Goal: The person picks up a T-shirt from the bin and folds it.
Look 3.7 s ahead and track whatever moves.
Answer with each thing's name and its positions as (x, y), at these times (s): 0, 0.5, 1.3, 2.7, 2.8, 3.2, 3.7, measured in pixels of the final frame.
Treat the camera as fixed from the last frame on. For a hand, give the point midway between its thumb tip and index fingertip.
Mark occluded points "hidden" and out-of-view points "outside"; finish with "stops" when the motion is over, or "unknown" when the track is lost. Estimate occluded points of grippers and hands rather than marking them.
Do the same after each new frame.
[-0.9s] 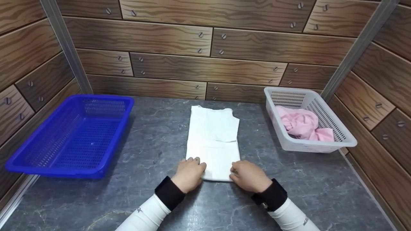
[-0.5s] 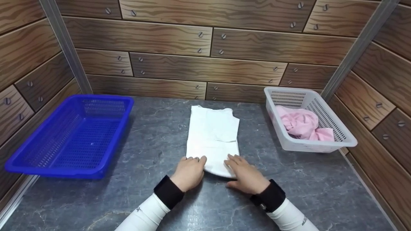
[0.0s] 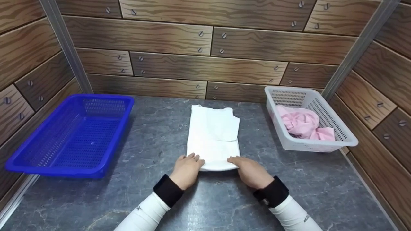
white T-shirt: (213, 139) (217, 161) (219, 146) stops
left hand: (205, 168) (195, 178) (208, 131) (221, 158) (223, 164) (221, 171) (214, 168)
right hand: (239, 165) (247, 180) (244, 132) (229, 154) (224, 158) (223, 165) (230, 167)

